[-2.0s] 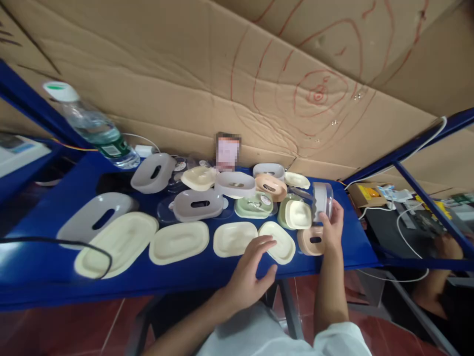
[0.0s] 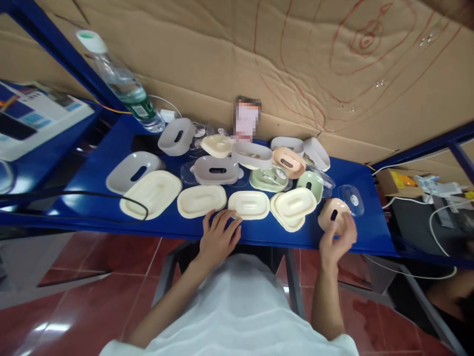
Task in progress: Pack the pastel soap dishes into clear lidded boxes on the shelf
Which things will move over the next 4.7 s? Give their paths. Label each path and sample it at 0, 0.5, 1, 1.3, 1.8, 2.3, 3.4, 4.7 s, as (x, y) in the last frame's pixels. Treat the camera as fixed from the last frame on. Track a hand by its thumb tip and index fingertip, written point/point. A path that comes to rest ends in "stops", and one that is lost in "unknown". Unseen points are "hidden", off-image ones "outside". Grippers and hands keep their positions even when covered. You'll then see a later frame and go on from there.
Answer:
lilac slotted soap dish: (217, 171) (217, 171) (217, 171) (217, 171) (217, 171) (217, 171) (225, 205) (246, 212)
left hand: (237, 227)/(242, 223) (212, 225)/(216, 212) (212, 230)/(218, 213) (212, 231)/(214, 212) (207, 233)/(213, 219) (203, 211)/(207, 198) (206, 214)/(206, 205) (230, 221)/(234, 211)
right hand: (330, 223)/(342, 212) (282, 228)/(284, 219) (288, 230)/(290, 214) (293, 237)/(288, 223) (291, 243)/(286, 234) (274, 236)/(261, 235) (241, 221)/(231, 214) (251, 227)/(247, 216)

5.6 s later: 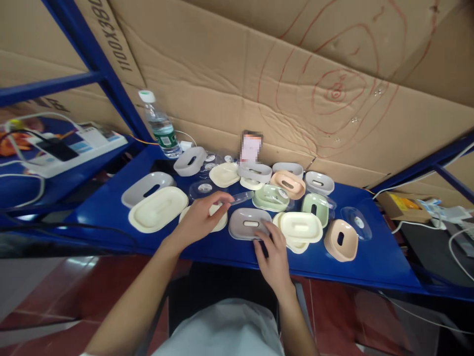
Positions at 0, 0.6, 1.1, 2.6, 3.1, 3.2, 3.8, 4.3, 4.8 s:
lilac slotted soap dish: (250, 223) (247, 224) (247, 224) (247, 224) (249, 221) (249, 219) (247, 219) (248, 251) (391, 258)
clear oval lid with sticker: (238, 198) (248, 234) (252, 221) (247, 222) (249, 219) (249, 216) (246, 218) (248, 248) (393, 255)
left hand: (230, 203)/(232, 200) (220, 235)/(215, 215) (205, 232)/(204, 220) (238, 239)/(234, 228) (236, 236)/(239, 220) (238, 235)/(239, 220) (237, 236)/(238, 223) (232, 263)/(236, 251) (200, 255)/(202, 235)
right hand: (258, 241)/(253, 229) (261, 256)/(258, 237) (266, 241)/(265, 223) (256, 243)/(253, 223) (261, 236)/(259, 214) (261, 234)/(257, 214) (259, 236)/(254, 216) (251, 274)/(245, 255) (374, 267)/(408, 263)

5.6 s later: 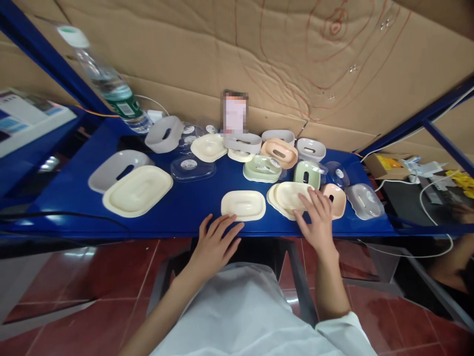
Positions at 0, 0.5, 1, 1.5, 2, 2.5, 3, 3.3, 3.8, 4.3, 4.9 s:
cream oval tray: (295, 196) (291, 193) (241, 202) stops
cream oval tray: (243, 206) (226, 216) (191, 215) (191, 212) (186, 209) stops
lilac slotted soap dish: (164, 134) (164, 134) (164, 134) (164, 134) (167, 134) (188, 152) (209, 172) (188, 158) (181, 150) (190, 165) (192, 171)
left hand: (236, 236)/(242, 226) (223, 233)/(227, 229) (195, 232)/(197, 224) (194, 229)/(195, 213) (174, 156)/(158, 135) (192, 178)/(187, 164) (185, 184)/(195, 172) (162, 175)/(167, 160) (173, 172)/(166, 160) (175, 179)/(171, 166) (158, 207)/(146, 187)
right hand: (295, 212)/(298, 197) (286, 208)/(283, 203) (243, 219)/(234, 214) (256, 222)/(248, 209) stops

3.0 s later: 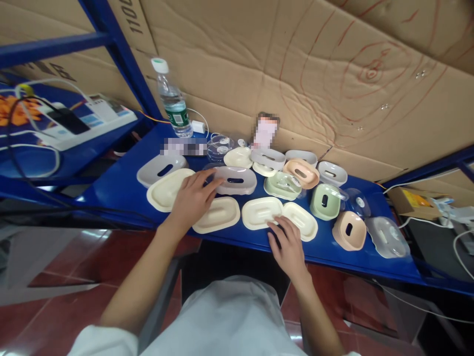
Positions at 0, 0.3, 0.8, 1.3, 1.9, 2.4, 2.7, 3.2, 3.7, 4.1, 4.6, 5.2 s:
lilac slotted soap dish: (234, 181) (219, 166) (215, 158) (220, 172) (221, 178) (221, 178) (221, 178) (221, 178) (262, 206) (257, 212) stops
left hand: (213, 189)/(223, 179) (196, 177)/(202, 165) (205, 176)/(201, 165) (206, 183)/(204, 170) (187, 206)/(182, 186) (178, 217)/(176, 198) (213, 224)/(220, 209) (211, 234)/(223, 222) (240, 227)/(250, 213) (242, 225)/(245, 220) (214, 225)/(217, 212) (208, 226)/(209, 220)
right hand: (272, 235)/(266, 223) (271, 235)/(266, 223) (271, 235)/(267, 223) (271, 234)/(266, 223) (271, 235)/(266, 223) (272, 235)/(265, 226) (269, 236)/(261, 221) (235, 189)/(227, 191) (282, 225)/(271, 217) (288, 231)/(284, 217) (263, 236)/(257, 222) (266, 236)/(260, 221)

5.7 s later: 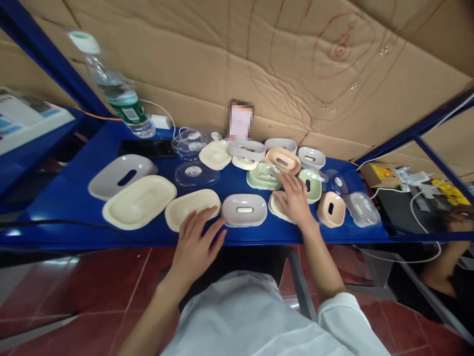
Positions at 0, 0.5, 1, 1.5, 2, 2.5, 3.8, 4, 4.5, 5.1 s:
cream oval tray: (193, 210) (193, 210) (193, 210) (193, 210) (193, 210) (193, 210) (247, 230) (248, 230) hidden hidden
lilac slotted soap dish: (244, 210) (244, 210) (244, 210) (242, 212) (244, 211) (243, 210) (234, 194) stops
green slotted soap dish: (264, 177) (264, 177) (264, 177) (264, 177) (264, 177) (264, 177) (277, 183) (276, 202) (246, 231) (239, 233)
clear oval lid with sticker: (269, 173) (271, 182) (242, 203) (243, 209) (244, 209) (244, 208) (235, 192) stops
left hand: (220, 230)/(226, 220) (230, 228)/(235, 221) (230, 227)/(233, 213) (229, 227)/(233, 213) (229, 227)/(231, 214) (228, 226)/(230, 211) (231, 249)/(235, 241) (231, 246)/(234, 234) (228, 250)/(230, 234) (225, 246)/(228, 240)
right hand: (275, 192)/(278, 174) (273, 196)/(275, 178) (260, 225)/(249, 216) (254, 229)/(243, 219) (255, 227)/(243, 215) (251, 227)/(243, 212) (281, 197)/(279, 188) (284, 223)/(280, 214) (262, 251)/(253, 247) (263, 168)/(262, 153)

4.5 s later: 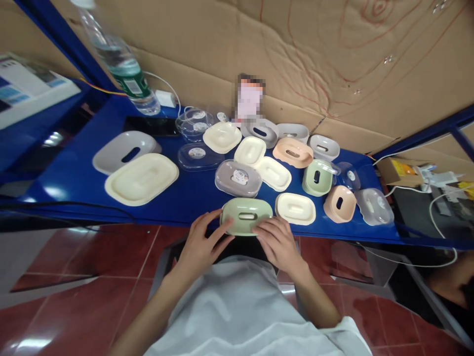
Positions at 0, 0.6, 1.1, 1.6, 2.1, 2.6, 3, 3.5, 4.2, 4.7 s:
lilac slotted soap dish: (259, 132) (259, 131) (268, 154) (244, 217) (240, 211) (248, 211) (290, 156) (298, 156) stops
green slotted soap dish: (247, 217) (241, 217) (240, 216) hidden hidden hidden (244, 213) (215, 219) (166, 202) (212, 236)
clear oval lid with sticker: (200, 156) (200, 156) (200, 156) (200, 156) (200, 156) (200, 156) (200, 156) (190, 155) (174, 196) (215, 231)
left hand: (229, 234)/(231, 219) (226, 230)/(229, 224) (225, 231)/(229, 222) (225, 231)/(221, 211) (224, 230)/(220, 208) (227, 228)/(224, 205) (227, 229)/(232, 216) (205, 236)/(202, 222) (177, 221)/(149, 215) (204, 254)/(193, 228)
right hand: (262, 239)/(253, 233) (270, 152)/(270, 136) (272, 173)/(271, 161) (257, 232)/(248, 230) (240, 231)/(235, 220) (254, 231)/(246, 219) (262, 162)/(256, 150) (190, 170)/(180, 144) (183, 218)/(159, 210) (220, 258)/(206, 257)

